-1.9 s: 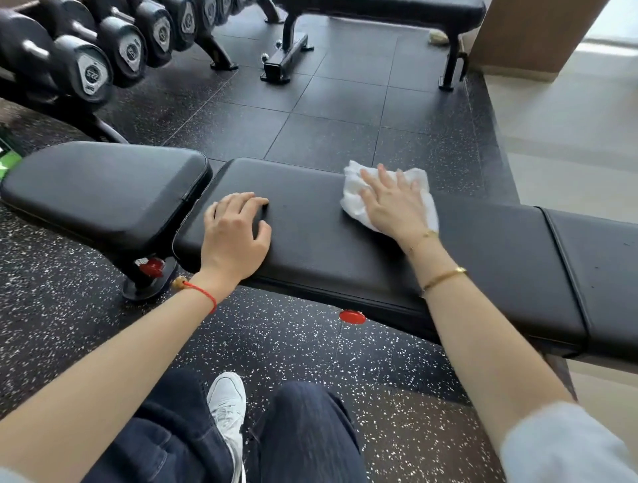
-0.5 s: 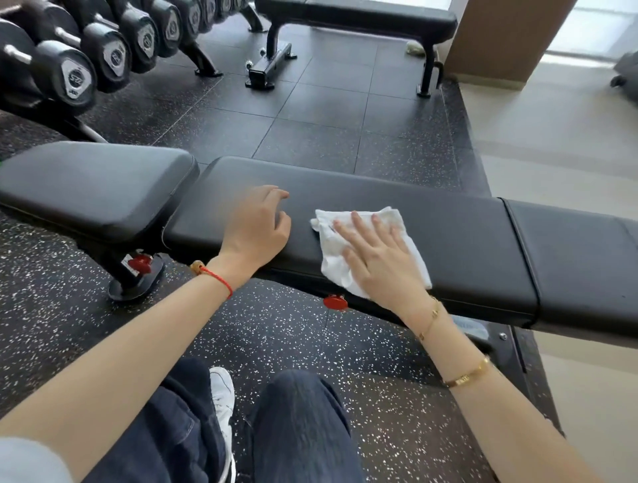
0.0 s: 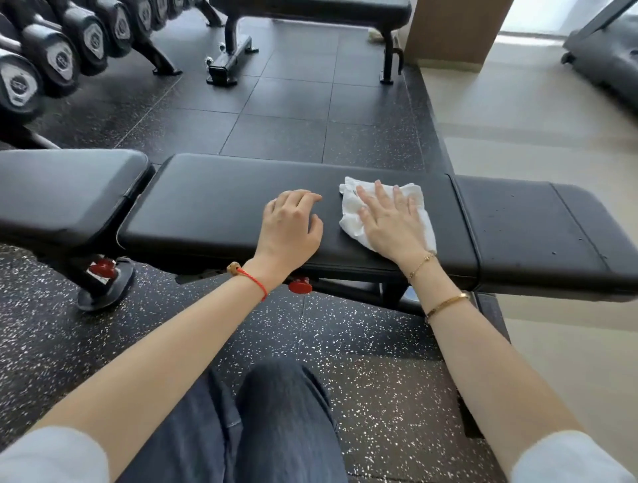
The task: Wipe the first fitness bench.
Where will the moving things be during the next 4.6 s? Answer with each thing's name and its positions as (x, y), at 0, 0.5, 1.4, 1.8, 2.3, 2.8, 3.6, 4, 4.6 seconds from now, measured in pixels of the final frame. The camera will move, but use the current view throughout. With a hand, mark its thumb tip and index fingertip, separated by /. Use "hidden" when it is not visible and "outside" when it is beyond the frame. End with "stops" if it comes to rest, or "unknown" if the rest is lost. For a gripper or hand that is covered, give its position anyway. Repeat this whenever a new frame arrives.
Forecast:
white cleaning cloth: (386, 216) (442, 240) (466, 211) (504, 219) (532, 231) (523, 224) (583, 247) (555, 227) (491, 241)
left hand: (311, 216)/(317, 198) (369, 207)/(375, 189) (415, 218)/(409, 205) (417, 223)/(413, 209) stops
right hand: (366, 208)/(362, 186) (423, 228)/(425, 204) (449, 206)/(445, 184) (491, 214)/(482, 192) (520, 225)/(506, 201) (510, 219)/(498, 195) (571, 241)/(562, 215) (539, 220)/(530, 198) (475, 237)/(463, 210)

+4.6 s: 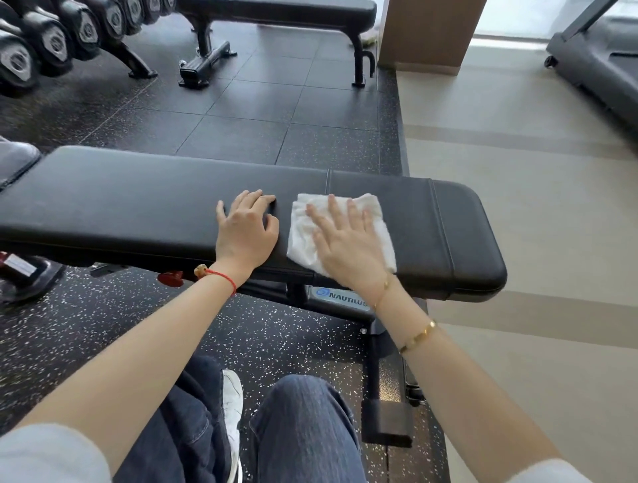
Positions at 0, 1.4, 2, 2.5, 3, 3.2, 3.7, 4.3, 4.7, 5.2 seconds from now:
white cleaning cloth: (340, 234) (449, 227) (416, 201) (396, 197) (366, 218) (347, 240) (350, 223) (327, 215) (393, 199) (444, 206)
left hand: (268, 216)/(271, 197) (267, 216)/(272, 197) (267, 216)/(271, 197) (267, 216)/(271, 197) (267, 215)/(271, 198) (269, 215)/(272, 199) (267, 215)/(270, 196) (268, 214)/(270, 197) (268, 216)/(270, 195) (339, 220)/(339, 199)
right hand: (319, 230)/(314, 202) (440, 220)/(439, 198) (401, 191)/(406, 172) (383, 187)/(379, 168) (351, 213)/(342, 190) (311, 253)/(314, 213) (331, 216)/(325, 193) (307, 210)/(300, 188) (378, 192)/(376, 172) (433, 197)/(431, 178)

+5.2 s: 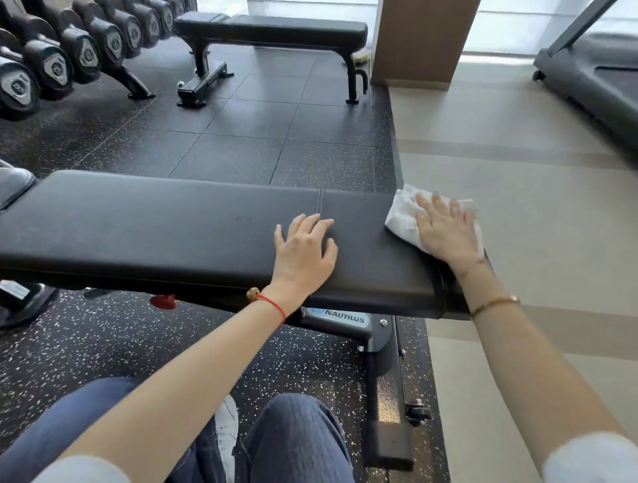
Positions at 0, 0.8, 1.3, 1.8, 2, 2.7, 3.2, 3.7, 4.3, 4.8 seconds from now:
white cleaning cloth: (435, 222) (417, 222) (371, 213) (321, 204) (276, 207) (294, 251) (317, 257) (372, 250) (439, 254) (390, 218)
left hand: (329, 240)/(329, 219) (331, 244)/(331, 224) (235, 230)/(236, 212) (207, 226)/(209, 211) (205, 226)/(210, 210) (205, 228)/(209, 209) (206, 229)/(208, 210) (295, 235)/(294, 214) (314, 242)/(315, 223) (312, 240)/(313, 220)
right hand: (423, 214)/(421, 195) (400, 215)/(398, 194) (358, 203)/(355, 186) (306, 196)/(302, 179) (256, 205)/(251, 185) (279, 249)/(266, 222) (299, 253)/(290, 227) (358, 244)/(352, 217) (429, 247)/(425, 225) (376, 209)/(375, 189)

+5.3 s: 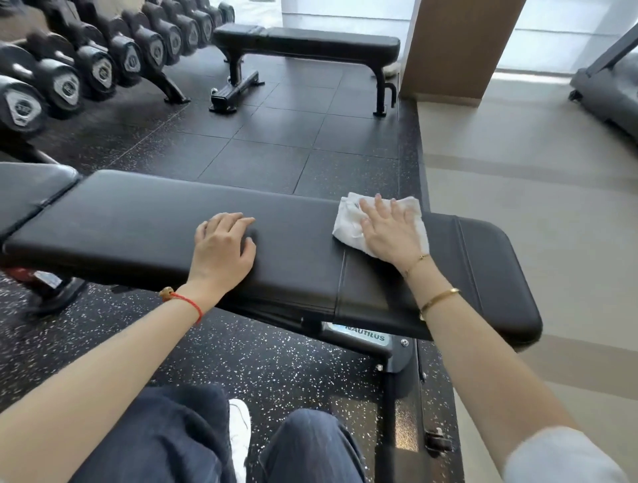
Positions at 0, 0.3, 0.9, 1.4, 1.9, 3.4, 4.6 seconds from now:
white cleaning cloth: (380, 226) (335, 259) (304, 249) (293, 232) (333, 266) (458, 243) (466, 265)
left hand: (245, 241)/(249, 222) (229, 239)/(229, 222) (228, 239)/(230, 222) (228, 239)/(230, 222) (229, 241)/(230, 222) (321, 254)/(322, 236) (322, 254)/(324, 235)
right hand: (368, 218)/(365, 199) (321, 257)/(309, 231) (289, 247)/(276, 222) (275, 231)/(267, 207) (315, 262)/(308, 233) (446, 236)/(445, 215) (455, 255)/(454, 231)

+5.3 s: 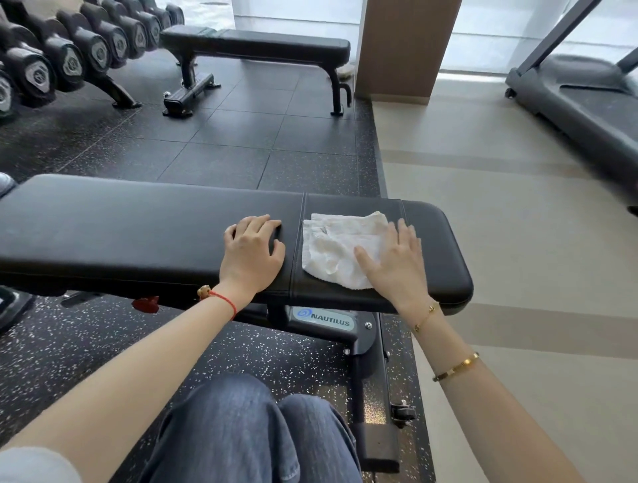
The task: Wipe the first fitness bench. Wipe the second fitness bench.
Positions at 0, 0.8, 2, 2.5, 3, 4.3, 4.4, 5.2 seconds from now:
white cleaning cloth: (347, 249) (340, 240) outside outside outside outside outside outside
left hand: (276, 242)/(276, 224) (255, 210)/(269, 198) outside outside outside outside outside outside
right hand: (360, 247)/(390, 221) (353, 228)/(357, 225) outside outside outside outside outside outside

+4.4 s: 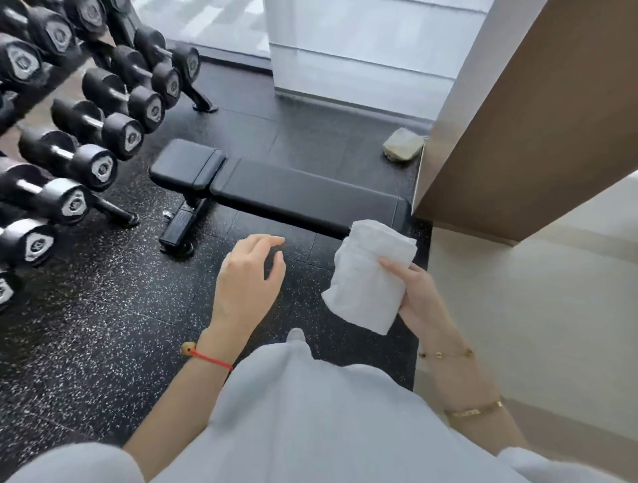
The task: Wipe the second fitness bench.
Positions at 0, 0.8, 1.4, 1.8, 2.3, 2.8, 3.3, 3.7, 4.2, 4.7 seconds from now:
white cleaning cloth: (369, 276) (380, 179) (372, 212) (372, 217) (377, 223) (372, 226) (380, 229) (395, 208) (385, 214) (386, 216)
left hand: (276, 255)/(278, 244) (333, 162)/(336, 156) (336, 206)/(339, 201) (338, 209)/(340, 203) stops
right hand: (380, 262)/(375, 254) (386, 169)/(384, 173) (376, 204)/(377, 206) (377, 211)/(385, 199) (363, 224)/(366, 212) (362, 227)/(363, 215) (370, 230)/(371, 217) (384, 206)/(388, 195) (372, 213)/(375, 201) (375, 215)/(378, 203)

